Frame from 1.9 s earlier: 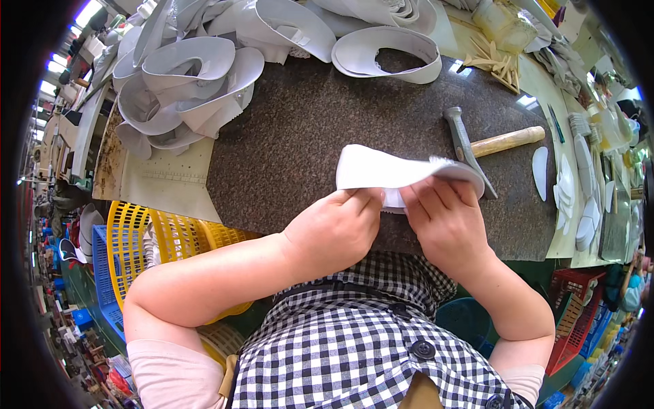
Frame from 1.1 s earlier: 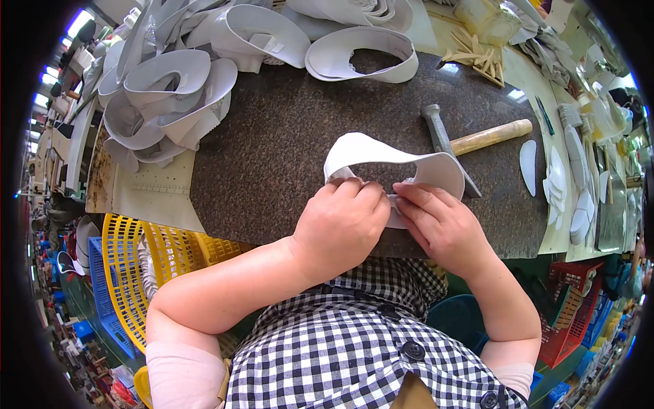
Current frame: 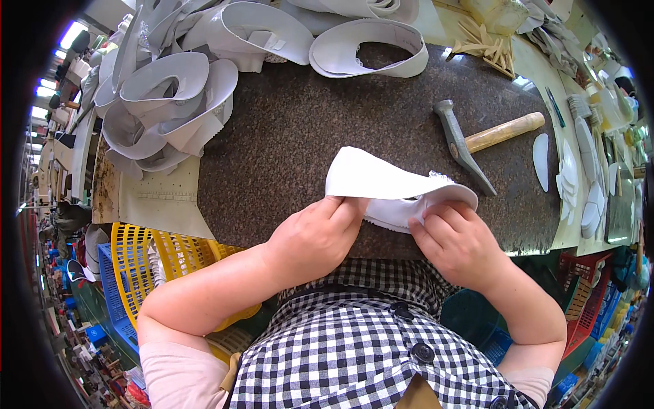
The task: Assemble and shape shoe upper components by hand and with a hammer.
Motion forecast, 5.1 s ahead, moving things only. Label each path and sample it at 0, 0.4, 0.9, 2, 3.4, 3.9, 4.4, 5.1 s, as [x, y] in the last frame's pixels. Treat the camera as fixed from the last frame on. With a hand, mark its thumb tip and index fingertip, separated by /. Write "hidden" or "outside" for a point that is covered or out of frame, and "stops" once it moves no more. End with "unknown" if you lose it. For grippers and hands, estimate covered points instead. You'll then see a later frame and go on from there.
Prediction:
white shoe upper with beaded ornament: [399, 188] [393, 186] [383, 185] [384, 188] [395, 172] [389, 186] [392, 185] [400, 178]
left hand: [342, 234]/[356, 200] [323, 222]/[331, 194] [312, 220]/[320, 198] [306, 225]/[321, 203] [383, 242]/[392, 221] [368, 240]/[391, 217] [379, 277]/[409, 214] [386, 279]/[408, 251]
right hand: [422, 247]/[413, 223] [359, 246]/[364, 198] [344, 235]/[355, 203] [343, 228]/[348, 198] [410, 247]/[406, 214] [419, 242]/[412, 226] [419, 258]/[414, 245] [427, 251]/[437, 229]

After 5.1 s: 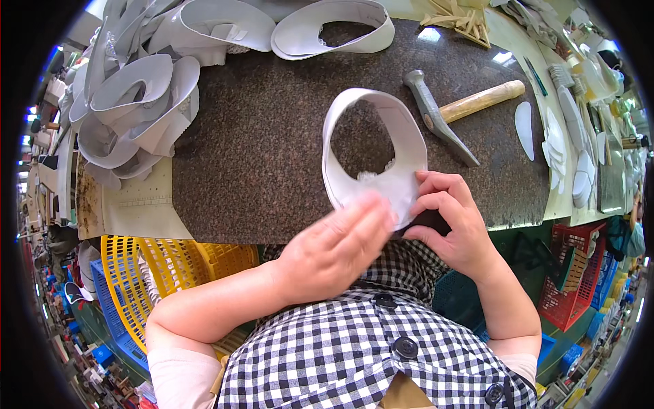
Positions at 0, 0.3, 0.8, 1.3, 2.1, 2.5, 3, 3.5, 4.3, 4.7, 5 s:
white shoe upper with beaded ornament: [375, 160] [376, 154] [309, 119] [326, 126] [325, 118] [338, 122] [319, 172] [319, 175] [358, 172] [356, 170] [347, 159]
wooden-handled hammer: [458, 109] [458, 109] [458, 109] [437, 168] [388, 194] [405, 165] [399, 197] [376, 217] [494, 158] [467, 160] [469, 164]
left hand: [370, 266]/[391, 235] [349, 227]/[364, 182] [304, 97]/[291, 105] [306, 94]/[301, 105] [318, 103]/[302, 108] [301, 133]/[281, 128] [273, 220]/[270, 214] [283, 226]/[273, 207] [330, 239]/[336, 209] [319, 227]/[322, 205] [313, 221]/[312, 192]
right hand: [411, 233]/[419, 210] [393, 218]/[389, 191] [470, 103]/[469, 83] [447, 173]/[445, 158] [399, 212]/[405, 204] [419, 188]/[429, 169] [416, 221]/[418, 199] [392, 224]/[397, 213] [495, 176]/[506, 161] [468, 183]/[482, 157] [343, 233]/[329, 196]

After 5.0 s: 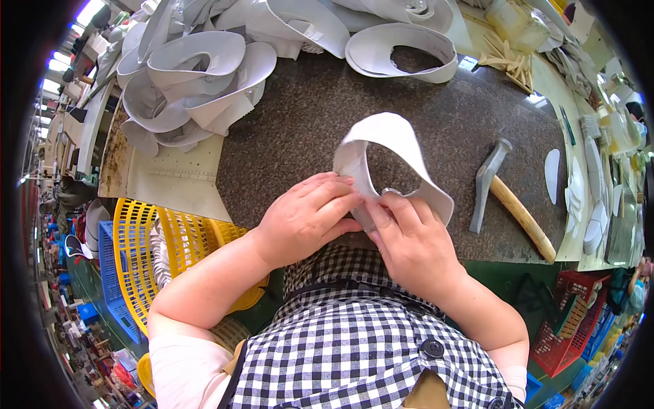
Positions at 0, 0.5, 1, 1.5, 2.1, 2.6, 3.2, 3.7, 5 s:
white shoe upper with beaded ornament: [392, 174] [398, 185] [383, 173] [394, 169] [394, 61] [452, 117] [448, 21] outside hidden
white shoe upper with beaded ornament: [401, 52] [401, 52] [401, 52] [401, 52] [386, 80] [437, 94] [459, 19] outside hidden
nested stack of white shoe uppers: [393, 9] [393, 9] [393, 9] [393, 9] [393, 9] [393, 9] [374, 0] outside outside
white shoe upper with loose lining: [300, 24] [300, 24] [300, 24] [300, 24] [300, 24] [300, 24] [300, 24] [300, 24] [494, 134]
left hand: [353, 226]/[359, 198] [337, 213]/[363, 200] [386, 258]/[414, 223] [349, 223]/[373, 211] [336, 192]/[346, 165] [367, 125]/[382, 91] outside outside [422, 156]/[427, 107]
right hand: [379, 241]/[375, 204] [425, 260]/[409, 243] [429, 200]/[432, 188] [440, 222]/[459, 164] [435, 94]/[416, 76] [485, 104]/[488, 75] [479, 77]/[477, 53] [425, 31]/outside [465, 94]/[452, 68]

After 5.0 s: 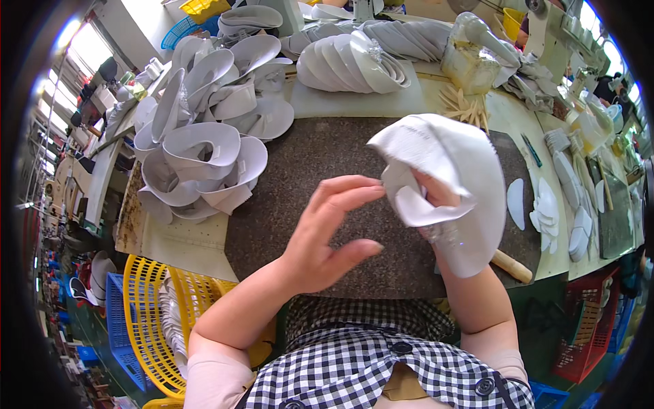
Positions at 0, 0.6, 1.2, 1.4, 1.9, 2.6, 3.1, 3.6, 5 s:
white shoe upper with loose lining: [446, 186] [376, 195] [354, 214] [331, 198] [338, 189] [337, 186] [335, 187] [335, 187] [340, 185]
white crescent toe stiffener: [515, 202] [515, 202] [515, 202] [515, 202] [515, 202] [479, 184] [435, 190] [379, 249] [351, 215]
left hand: [365, 223]/[368, 185] [331, 230]/[335, 208] [315, 181]/[332, 170] [297, 156]/[299, 138] [349, 266]/[352, 234] [348, 260]/[354, 238] [374, 290]/[377, 260] [341, 265]/[351, 251] [328, 222]/[318, 214]
right hand: [412, 160]/[403, 137] [398, 158]/[396, 152] [381, 190]/[376, 161] [358, 184]/[352, 150] [460, 177]/[467, 167] [498, 204]/[490, 190] [450, 207]/[444, 201] [388, 248]/[386, 237] [374, 205]/[374, 193]

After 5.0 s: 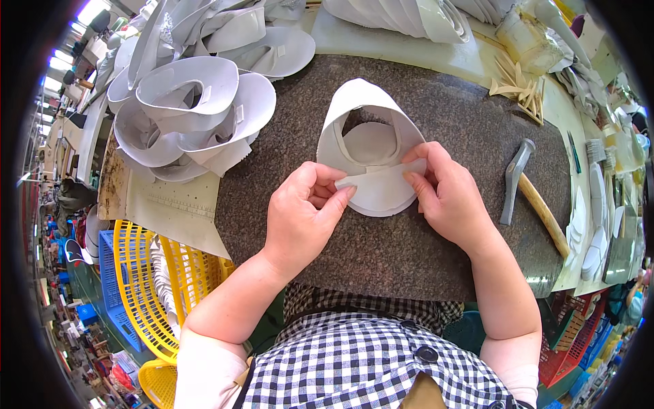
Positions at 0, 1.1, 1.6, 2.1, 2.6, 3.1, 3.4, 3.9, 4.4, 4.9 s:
white shoe upper with loose lining: [372, 146] [368, 143] [368, 141] [366, 139] [385, 167] [347, 211] [344, 208] [318, 216] [388, 194] [380, 176]
white crescent toe stiffener: [381, 186] [369, 182] [366, 175] [357, 187] [350, 192] [310, 224] [304, 219] [270, 218] [393, 162] [382, 148]
left hand: [350, 190]/[339, 179] [389, 252]/[404, 213] [382, 247]/[397, 212] [363, 203]/[360, 174] [350, 203]/[348, 184] [306, 142]/[347, 146] [325, 159]/[350, 163] [243, 204]/[230, 184] [351, 269]/[367, 239] [363, 238]/[370, 214]
right hand: [410, 177]/[412, 162] [402, 172]/[409, 155] [411, 144]/[428, 133] [400, 175]/[402, 170] [382, 220]/[381, 222] [402, 241]/[392, 224] [405, 240]/[389, 223] [378, 263]/[370, 235] [401, 258]/[402, 226] [400, 251]/[397, 225]

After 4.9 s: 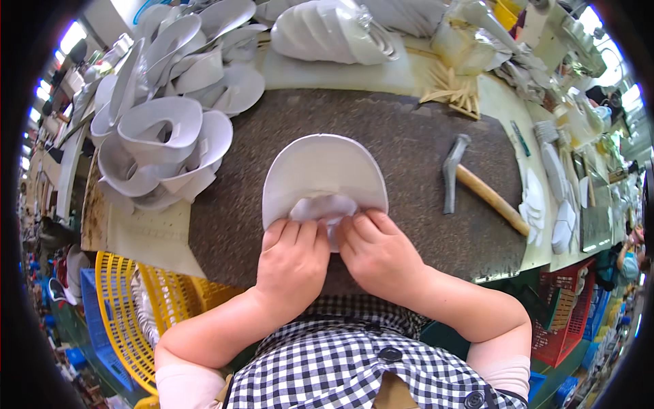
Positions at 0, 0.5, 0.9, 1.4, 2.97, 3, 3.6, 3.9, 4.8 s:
white shoe upper with loose lining: [325, 190] [316, 184] [317, 184] [319, 197] [348, 203] [348, 203] [344, 196] [353, 214] [363, 217]
white crescent toe stiffener: [325, 166] [315, 149] [316, 150] [319, 163] [356, 184] [356, 184] [348, 170] hidden hidden
tan foam padding strip: hidden [465, 110] [468, 117] [476, 117] [324, 229] [324, 229] [321, 228] [322, 228] hidden
left hand: [318, 248]/[321, 225] [325, 251]/[322, 248] [324, 248]/[320, 246] [323, 263]/[326, 242] [329, 281]/[330, 257] [330, 281]/[328, 259] [335, 277]/[330, 257] [334, 276]/[335, 254] [349, 272]/[345, 243]
right hand: [355, 256]/[348, 232] [470, 117]/[472, 110] [467, 113]/[466, 112] [480, 114]/[476, 112] [346, 231]/[344, 219] [346, 231]/[344, 219] [343, 232]/[343, 223] [350, 257]/[343, 236] [371, 239]/[366, 228]

